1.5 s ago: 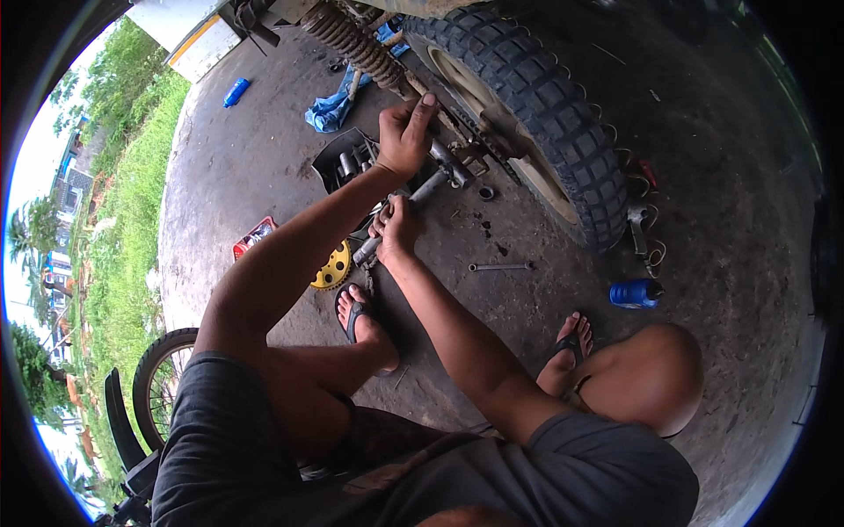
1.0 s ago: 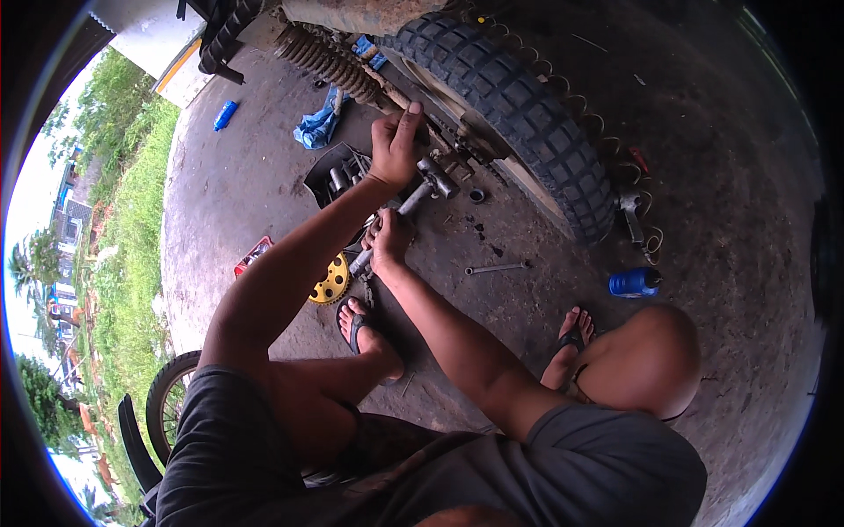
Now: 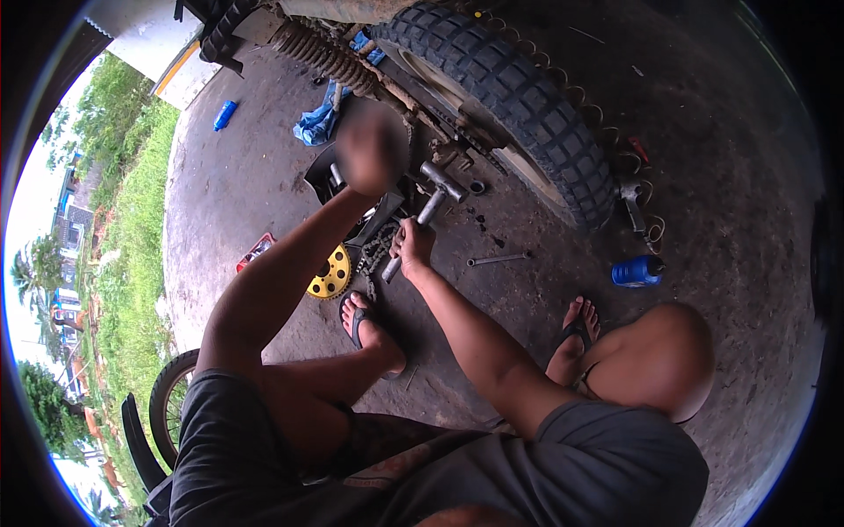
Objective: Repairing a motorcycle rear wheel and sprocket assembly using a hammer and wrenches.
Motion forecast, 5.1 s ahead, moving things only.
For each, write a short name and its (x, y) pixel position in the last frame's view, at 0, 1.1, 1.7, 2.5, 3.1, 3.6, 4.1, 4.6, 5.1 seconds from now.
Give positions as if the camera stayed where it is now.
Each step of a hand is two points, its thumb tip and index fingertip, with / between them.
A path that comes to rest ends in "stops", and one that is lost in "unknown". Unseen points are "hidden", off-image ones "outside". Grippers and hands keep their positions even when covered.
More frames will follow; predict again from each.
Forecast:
metal-handled hammer: (423, 219) (419, 248) (459, 269) (462, 278) stops
long rusty axle bolt: (440, 161) (440, 161) (440, 169) (461, 225) stops
large steel wrench: (373, 227) (373, 227) (373, 227) (373, 227) (426, 249) (696, 198) (634, 66) (581, 76) (584, 75)
motorcycle rear wheel with knobby tire: (498, 119) (498, 119) (498, 119) (498, 119) (498, 119) (510, 113) (521, 136) stops
left hand: (371, 110)/(385, 135) (350, 110)/(364, 140) (422, 194)/(411, 192) (432, 208)/(413, 218) (393, 152)/(399, 166) (478, 77)/(488, 56) (465, 14)/(470, 26) stops
right hand: (400, 221)/(406, 236) (401, 256)/(409, 267) (444, 268)/(450, 277) (397, 282)/(392, 283) (446, 261)/(459, 261) (683, 196)/(687, 182) (619, 94)/(619, 88) (547, 124)/(532, 101) (538, 125)/(527, 100)

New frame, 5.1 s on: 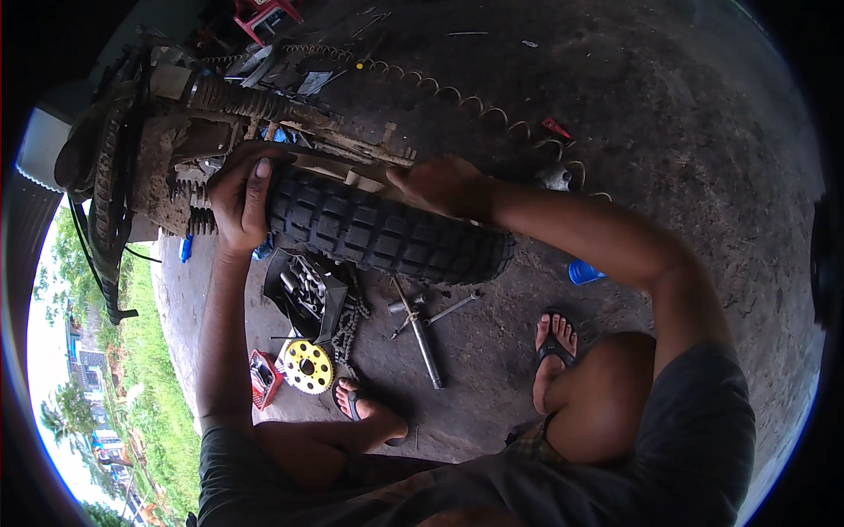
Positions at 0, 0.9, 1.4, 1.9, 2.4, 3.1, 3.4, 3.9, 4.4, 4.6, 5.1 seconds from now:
large steel wrench: (369, 161) (378, 164) (375, 162) (377, 162) (381, 163) (392, 163) (408, 159) (419, 237) (434, 350) hidden hidden
motorcycle rear wheel with knobby tire: (382, 221) (384, 222) (383, 222) (382, 221) (383, 220) (389, 220) (385, 220) (370, 206) (387, 172) (397, 177) (399, 172)
dark worn sprocket with hub: (349, 241) (349, 241) (349, 241) (349, 241) (349, 241) (349, 241) (349, 241) (349, 241) (349, 241) (349, 241) (378, 214)
left hand: (262, 161)/(280, 154) (264, 159)/(280, 156) (263, 162)/(280, 157) (264, 162)/(279, 156) (265, 163)/(280, 157) (276, 171)/(286, 162) (283, 178)/(288, 168) (293, 195)/(290, 166) (313, 158)/(305, 138) (319, 155)/(307, 131) (330, 147)/(314, 117)
right hand: (406, 190)/(386, 171) (414, 193)/(394, 174) (415, 193)/(394, 176) (421, 193)/(401, 173) (420, 191)/(403, 174) (435, 191)/(408, 174) (458, 177)/(441, 156) (527, 213)/(533, 206) (394, 286)/(371, 256) (418, 326)/(399, 299) (402, 232)/(422, 229)

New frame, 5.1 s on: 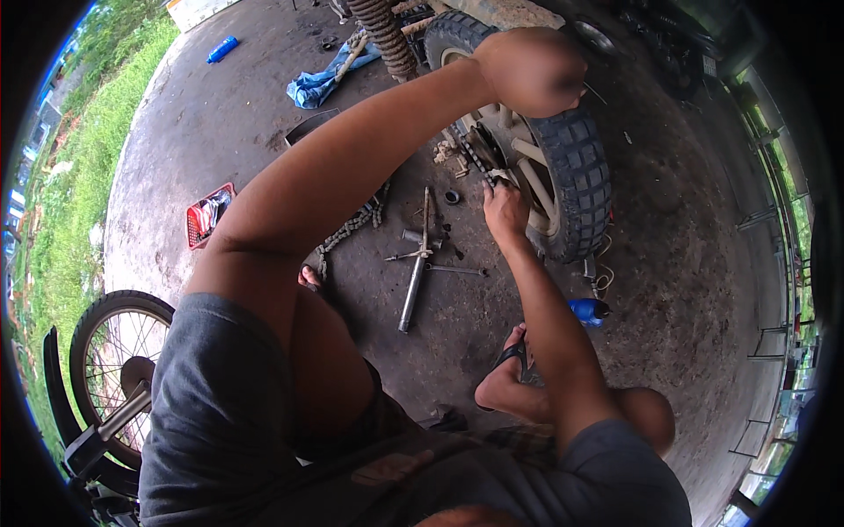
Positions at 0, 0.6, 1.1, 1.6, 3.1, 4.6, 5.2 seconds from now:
motorcycle rear wheel with knobby tire: (530, 142) (532, 139) (531, 141) (530, 142) (528, 141) (499, 129) (506, 142)
dark worn sprocket with hub: (483, 154) (481, 149) (482, 153) (483, 152) (489, 165) (478, 256) (478, 256)
left hand: (575, 98)/(578, 71) (581, 93)/(577, 71) (584, 96)/(581, 71) (586, 98)/(583, 72) (579, 108)/(575, 87) (547, 168)/(548, 138) (544, 72)/(541, 54)
right hand: (482, 182)/(495, 193) (488, 180)/(501, 187) (488, 183)/(502, 190) (488, 177)/(502, 181) (489, 190)/(501, 204) (528, 229)/(561, 178) (538, 160)/(583, 106)

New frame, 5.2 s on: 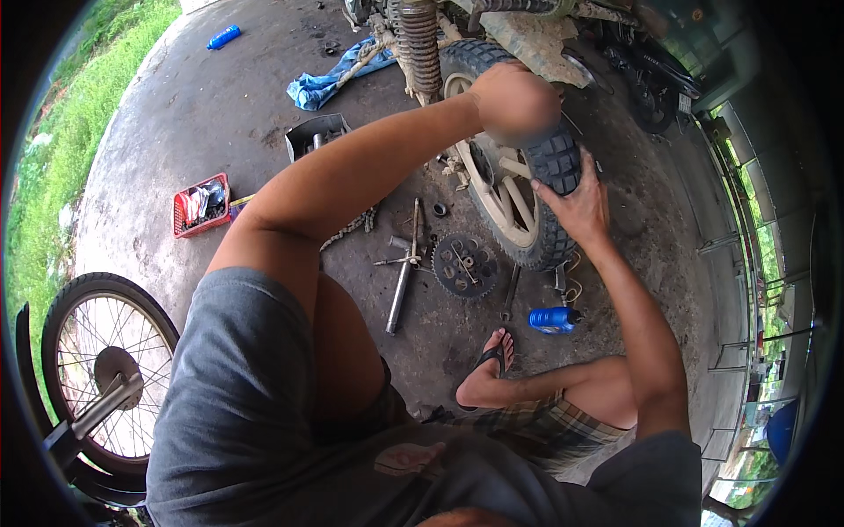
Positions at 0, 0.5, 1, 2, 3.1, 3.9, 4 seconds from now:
motorcycle rear wheel with knobby tire: (512, 165) (513, 153) (507, 153) (495, 157) (505, 174) stops
dark worn sprocket with hub: (464, 265) (464, 265) (464, 265) (464, 265) (461, 265) (439, 250) (438, 249)
thin metal pick tool: hidden hidden hidden hidden (368, 209) (421, 238) (421, 238)
left hand: (552, 111)/(550, 95) (441, 140)/(458, 128) (355, 186)/(358, 175) (346, 199)/(338, 184) (356, 216)/(356, 205) (425, 248)/(434, 232) (424, 247)/(433, 231)
right hand: (538, 182)/(578, 141) (564, 156)/(596, 131) (563, 153)/(595, 126) (525, 183)/(564, 135) (483, 268)/(497, 268) (462, 240)/(459, 250) (461, 237)/(459, 248)

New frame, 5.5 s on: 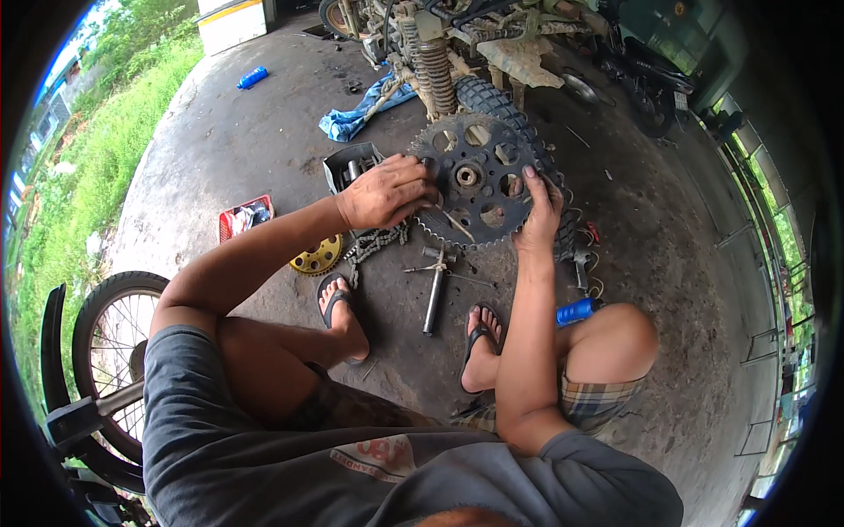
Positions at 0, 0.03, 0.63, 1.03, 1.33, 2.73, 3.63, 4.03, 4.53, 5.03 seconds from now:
dark worn sprocket with hub: (470, 179) (471, 178) (410, 202) (379, 270) (379, 296) stops
thin metal pick tool: (451, 221) (446, 227) (335, 210) (345, 296) (347, 318) (342, 261) (322, 267) (322, 273) hidden hidden
steel punch: hidden hidden hidden hidden hidden hidden hidden hidden (372, 187) (375, 203)
left hand: (420, 210)/(429, 196) (416, 213)/(426, 201) (336, 191)/(335, 206) (347, 273)/(350, 276) (347, 299)/(349, 304) (338, 242)/(338, 242) (314, 256)/(317, 255) (315, 263)/(318, 263) (333, 228)/(336, 225) (382, 223)/(377, 210)
right hand: (530, 166)/(519, 173) (531, 167)/(519, 173) (443, 169)/(440, 185) (403, 240)/(397, 247) (396, 272)/(402, 281) (436, 264)/(448, 268) (360, 215)/(350, 215) (360, 216)/(360, 219) (371, 167)/(375, 178) (364, 191)/(373, 195)

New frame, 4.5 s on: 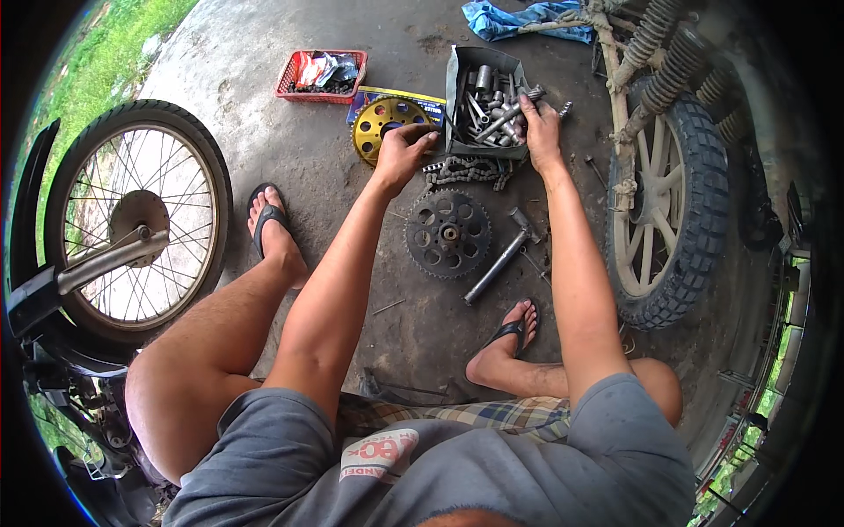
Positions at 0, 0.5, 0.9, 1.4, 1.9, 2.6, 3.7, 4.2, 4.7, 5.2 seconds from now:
metal-handled hammer: (502, 258) (502, 258) (503, 256) (519, 246) (584, 188) (511, 254) (511, 248) (498, 247) (496, 248) (504, 234)
steel punch: (508, 116) (514, 149) (481, 206) (474, 221) (472, 220) (468, 223) (467, 222) (457, 221) (460, 222) (467, 219)
left hand: (435, 135)/(437, 132) (510, 179)/(509, 156) (472, 229)/(472, 216) (463, 236)/(464, 225) (461, 234)/(457, 224) stops
right hand: (522, 95)/(516, 108) (512, 127)/(516, 137) (497, 265)/(510, 272) (504, 249)/(506, 259) (560, 159)/(556, 182) (499, 265)/(512, 257) (500, 254)/(511, 249) (496, 260)/(505, 255) (496, 262)/(508, 254) (503, 251)/(514, 245)

